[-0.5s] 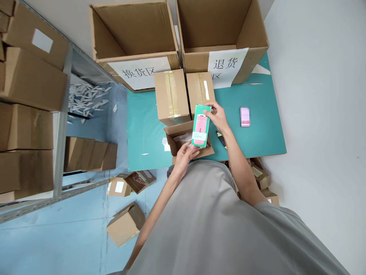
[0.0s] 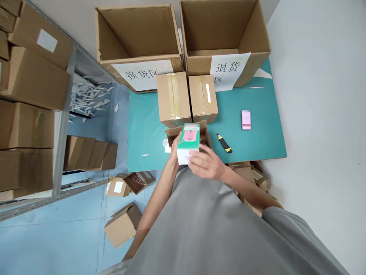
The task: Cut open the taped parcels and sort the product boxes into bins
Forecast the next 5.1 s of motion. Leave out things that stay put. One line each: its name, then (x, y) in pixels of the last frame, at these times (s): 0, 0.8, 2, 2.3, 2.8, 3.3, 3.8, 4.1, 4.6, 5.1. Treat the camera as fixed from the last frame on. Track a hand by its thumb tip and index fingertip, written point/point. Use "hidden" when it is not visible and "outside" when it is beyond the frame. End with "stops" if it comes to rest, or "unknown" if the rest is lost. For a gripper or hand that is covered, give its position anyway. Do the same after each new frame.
green and pink product box: (189, 142) (206, 125) (206, 129) (203, 125) (188, 132) (190, 78) (194, 13) (191, 52) stops
right hand: (189, 166)/(187, 171) (214, 106)/(212, 105) unknown

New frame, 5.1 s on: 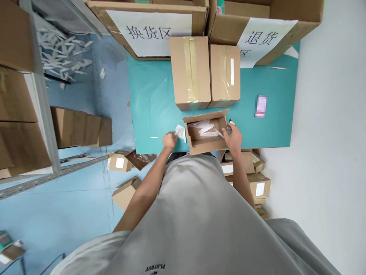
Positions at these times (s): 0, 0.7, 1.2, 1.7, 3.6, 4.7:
small cardboard box with paper filler: (206, 133) (205, 128) (205, 131) (202, 131) (97, 183) (97, 183)
left hand: (177, 137)/(176, 137) (175, 124)/(176, 121) (179, 135)/(179, 134) (203, 129)/(204, 126) (133, 167)/(136, 161) (201, 102)/(192, 93)
right hand: (223, 128)/(225, 124) (226, 125)/(227, 123) (228, 127)/(228, 124) (227, 129)/(226, 127) (162, 162)/(162, 161) (207, 93)/(230, 82)

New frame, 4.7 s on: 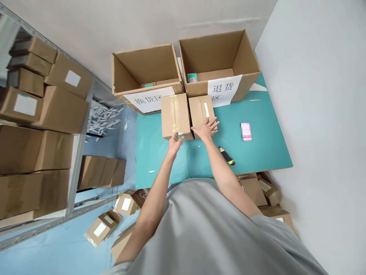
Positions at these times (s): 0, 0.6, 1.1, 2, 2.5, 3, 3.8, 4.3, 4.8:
small parcel with clear tape: (202, 115) (213, 131) (180, 167) (177, 159) (181, 167) (181, 165) (179, 168) stops
left hand: (185, 136)/(179, 130) (182, 157)/(183, 152) (163, 170)/(164, 159) (160, 176)/(162, 168) (160, 174)/(163, 173) (164, 184)/(164, 177) (154, 173)/(157, 172) (162, 182)/(164, 175) unknown
right hand: (191, 128)/(209, 117) (210, 148)/(228, 134) (194, 188)/(188, 166) (191, 169)/(199, 161) (202, 167)/(202, 164) (200, 175)/(199, 172) (202, 166)/(202, 166) (195, 177)/(198, 170) (193, 164)/(197, 170)

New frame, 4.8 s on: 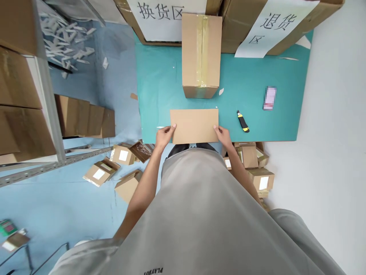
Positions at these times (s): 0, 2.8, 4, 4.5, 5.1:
small parcel with clear tape: (194, 126) (206, 123) (161, 125) (193, 127) (196, 127)
right hand: (215, 125)/(213, 132) (231, 122)/(229, 126) (148, 149)/(146, 132) (209, 130)/(212, 128) (213, 143)/(216, 136)

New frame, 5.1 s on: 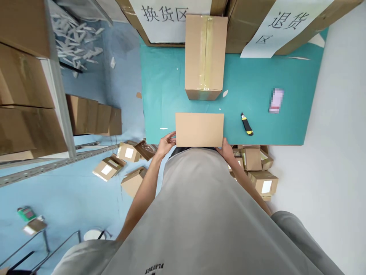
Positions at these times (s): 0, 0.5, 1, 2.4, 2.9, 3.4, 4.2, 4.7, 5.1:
small parcel with clear tape: (199, 130) (199, 125) (198, 130) (199, 129) (199, 128) (207, 122) stops
larger parcel with yellowish tape: (205, 57) (205, 57) (205, 57) (235, 57) (235, 52) stops
black and yellow utility knife: (246, 125) (246, 125) (246, 125) (246, 125) (246, 125) (246, 125) (223, 107) (192, 124) (192, 124)
left hand: (178, 142)/(177, 132) (181, 140)/(178, 132) (178, 127)/(174, 124) (198, 88)/(196, 78) (184, 125)/(180, 124) (194, 120)/(187, 116) (192, 133)/(188, 118) stops
right hand: (216, 146)/(219, 139) (217, 138)/(218, 131) (218, 127)/(218, 132) (221, 71)/(221, 74) (224, 119)/(216, 125) (232, 112)/(229, 114) (219, 108)/(219, 107) (192, 125)/(193, 122) (192, 125)/(193, 122)

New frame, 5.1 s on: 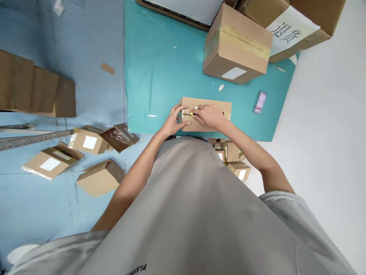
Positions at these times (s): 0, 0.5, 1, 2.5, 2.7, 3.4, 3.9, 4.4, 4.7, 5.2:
small parcel with clear tape: (206, 115) (206, 115) (207, 116) (210, 116) (207, 116) (208, 118) (207, 118) (208, 119) (210, 119) (215, 114)
black and yellow utility knife: (196, 115) (220, 116) (247, 120) (243, 120) (234, 117) (195, 129) (189, 127) (191, 133) (202, 139) (237, 128)
left hand: (191, 124)/(187, 107) (190, 122)/(185, 107) (192, 121)/(184, 107) (187, 121)/(182, 103) (185, 107)/(184, 97) (193, 108)/(193, 101) (192, 108)/(194, 102) (191, 109)/(194, 104) (191, 108)/(193, 101) (218, 111)/(218, 103)
right hand: (193, 115)/(192, 112) (206, 115)/(206, 120) (235, 120)/(234, 122) (230, 116)/(235, 124) (223, 116)/(227, 122) (194, 133)/(195, 123) (190, 130)/(195, 123) (196, 140)/(195, 132) (200, 143)/(203, 133) (232, 129)/(228, 128)

